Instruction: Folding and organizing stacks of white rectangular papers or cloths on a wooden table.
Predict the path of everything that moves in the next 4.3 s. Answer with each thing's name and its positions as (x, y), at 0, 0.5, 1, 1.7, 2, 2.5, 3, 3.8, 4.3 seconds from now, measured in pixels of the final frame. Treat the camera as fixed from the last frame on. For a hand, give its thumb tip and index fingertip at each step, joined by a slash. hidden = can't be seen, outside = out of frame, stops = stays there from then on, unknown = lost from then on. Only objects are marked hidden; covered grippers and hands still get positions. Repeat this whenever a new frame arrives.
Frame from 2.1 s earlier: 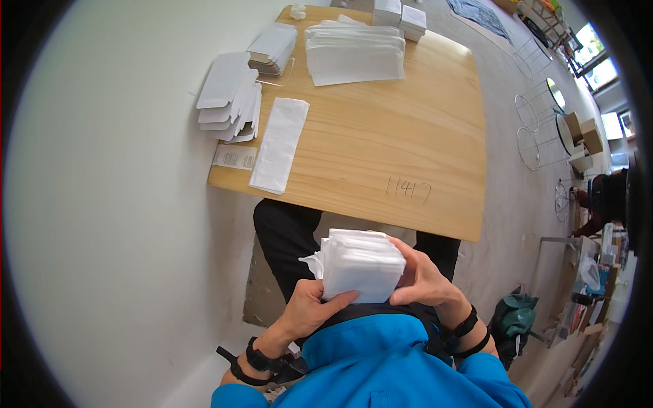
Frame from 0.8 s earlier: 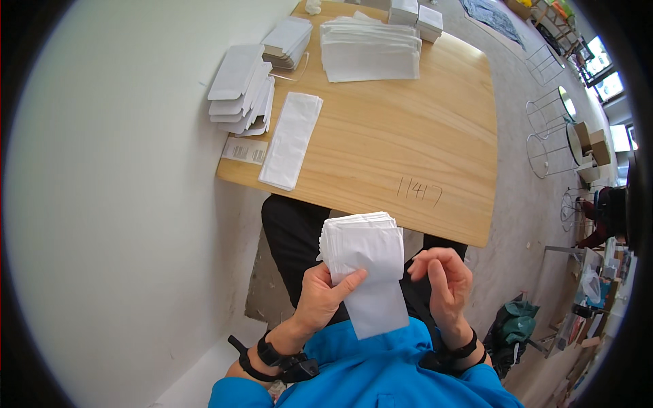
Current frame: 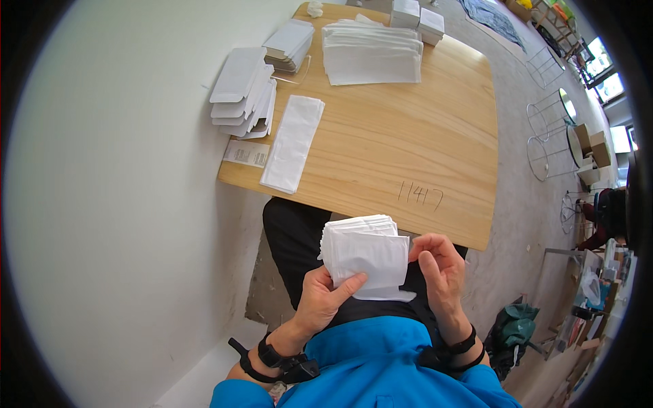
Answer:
thick stack of white paper sleeves: (363, 256) (364, 253) (358, 259) (371, 279) (377, 290) (387, 301) (390, 252) (383, 266) (392, 272)
left hand: (362, 275)/(366, 265) (360, 278)/(363, 263) (341, 258)/(352, 250) (360, 320)/(371, 299) (366, 317)/(376, 283) (363, 303)/(387, 268) (375, 289)/(334, 235) (377, 278)/(387, 273) (382, 276)/(392, 279)
right hand: (417, 254)/(417, 243) (415, 260)/(416, 239) (396, 276)/(380, 279) (400, 334)/(387, 250) (402, 322)/(391, 283) (390, 303)/(388, 294) (409, 251)/(398, 238) (421, 264)/(430, 246) (395, 292)/(391, 259)

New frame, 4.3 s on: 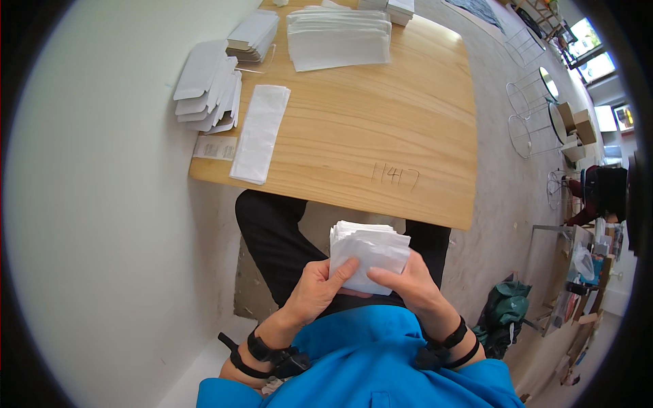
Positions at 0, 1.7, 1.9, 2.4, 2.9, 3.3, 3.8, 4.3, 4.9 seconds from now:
thick stack of white paper sleeves: (366, 257) (381, 244) (384, 243) (403, 244) (411, 254) (409, 256) (414, 256) stops
left hand: (355, 262)/(367, 264) (358, 265)/(371, 261) (352, 260)/(370, 255) (353, 245)/(387, 237) (405, 284)/(406, 261) (406, 291)/(406, 267) (365, 273)/(394, 255) (364, 257)/(397, 245) (386, 248)/(405, 248)
right hand: (369, 278)/(365, 243) (421, 260)/(429, 254) (428, 266)/(438, 259) (439, 305)/(458, 299) (473, 296)/(475, 266) (453, 276)/(471, 252) (449, 311)/(458, 312) (443, 319)/(451, 321) (455, 280)/(461, 263)

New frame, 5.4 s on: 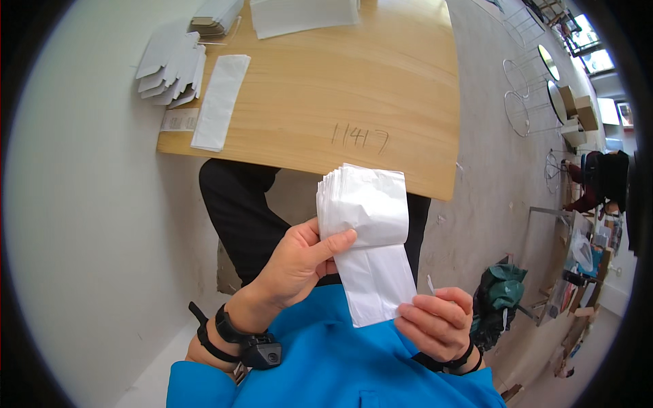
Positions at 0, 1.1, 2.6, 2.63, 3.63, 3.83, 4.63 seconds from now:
thick stack of white paper sleeves: (364, 223) (393, 231) (400, 232) (400, 232) (388, 235) (383, 237) (364, 261)
left hand: (349, 230)/(361, 219) (389, 232)/(391, 232) (402, 252)/(397, 242) (402, 252)/(398, 242) (383, 268)/(386, 247) (376, 272)/(380, 250) (355, 296)/(359, 268)
right hand: (402, 324)/(395, 323) (407, 309)/(405, 304) (425, 300)/(433, 291) (425, 300)/(433, 291) (442, 245)/(458, 217) (436, 266)/(452, 255) (431, 272)/(452, 251)

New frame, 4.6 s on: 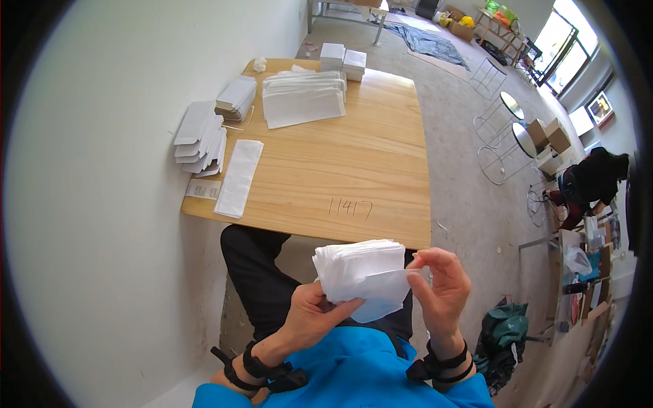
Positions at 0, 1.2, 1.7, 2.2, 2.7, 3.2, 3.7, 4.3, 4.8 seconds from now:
thick stack of white paper sleeves: (361, 275) (341, 243) (321, 198) (295, 186) (290, 184) (287, 187) (295, 197) stops
left hand: (358, 305)/(359, 285) (333, 263)/(338, 248) (316, 231)/(321, 215) (298, 225)/(298, 202) (290, 218)/(291, 198) (280, 217)/(285, 202) (282, 225)/(291, 213) (294, 233)/(294, 210) (255, 217)/(286, 213)
right hand: (409, 275)/(420, 258) (393, 285)/(396, 269) (378, 211)/(388, 197) (367, 190)/(375, 166) (353, 189)/(370, 169) (361, 232)/(370, 206) (362, 214)/(365, 208) (345, 204)/(354, 192) (345, 219)/(364, 206)

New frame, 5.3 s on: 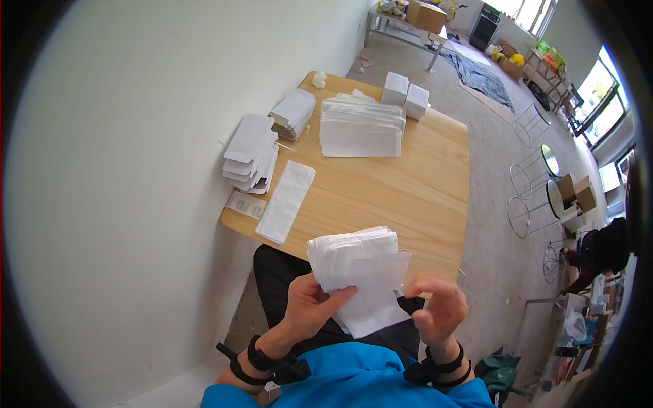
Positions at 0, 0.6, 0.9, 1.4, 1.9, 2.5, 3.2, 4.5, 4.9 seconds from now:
thick stack of white paper sleeves: (356, 268) (353, 271) (355, 268) (352, 268) (350, 271) (354, 270) (353, 270) (361, 284) (362, 287)
left hand: (351, 295)/(354, 278) (341, 295)/(345, 278) (353, 296)/(355, 275) (351, 297)/(351, 278) (312, 283)/(341, 276) (353, 292)/(354, 273) (351, 299)/(352, 281) (357, 311)/(359, 296) (359, 318)/(360, 296)
right hand: (404, 307)/(420, 287) (413, 305)/(419, 287) (415, 285)/(422, 263) (400, 285)/(420, 264) (385, 316)/(393, 307) (390, 325)/(393, 320) (387, 296)/(398, 288) (386, 307)/(398, 289) (393, 309)/(398, 304)

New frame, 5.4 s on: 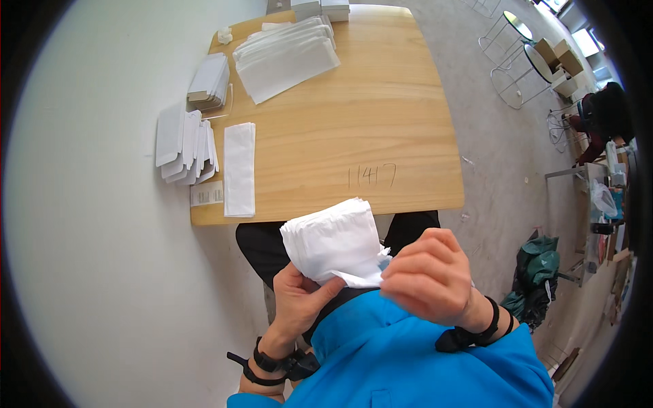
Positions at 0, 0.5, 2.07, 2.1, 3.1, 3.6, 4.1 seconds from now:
thick stack of white paper sleeves: (335, 243) (339, 245) (369, 249) (371, 248) (362, 243) (360, 240) (358, 240)
left hand: (342, 281)/(333, 256) (334, 287)/(332, 253) (320, 244)/(363, 247) (321, 243)/(364, 246) (360, 276)/(356, 257) (319, 279)/(348, 244) (357, 270)/(354, 250)
right hand: (386, 284)/(393, 280) (389, 318)/(379, 312) (413, 267)/(419, 254) (414, 267)/(420, 252) (408, 276)/(424, 259) (409, 282)/(410, 286) (414, 255)/(424, 239)

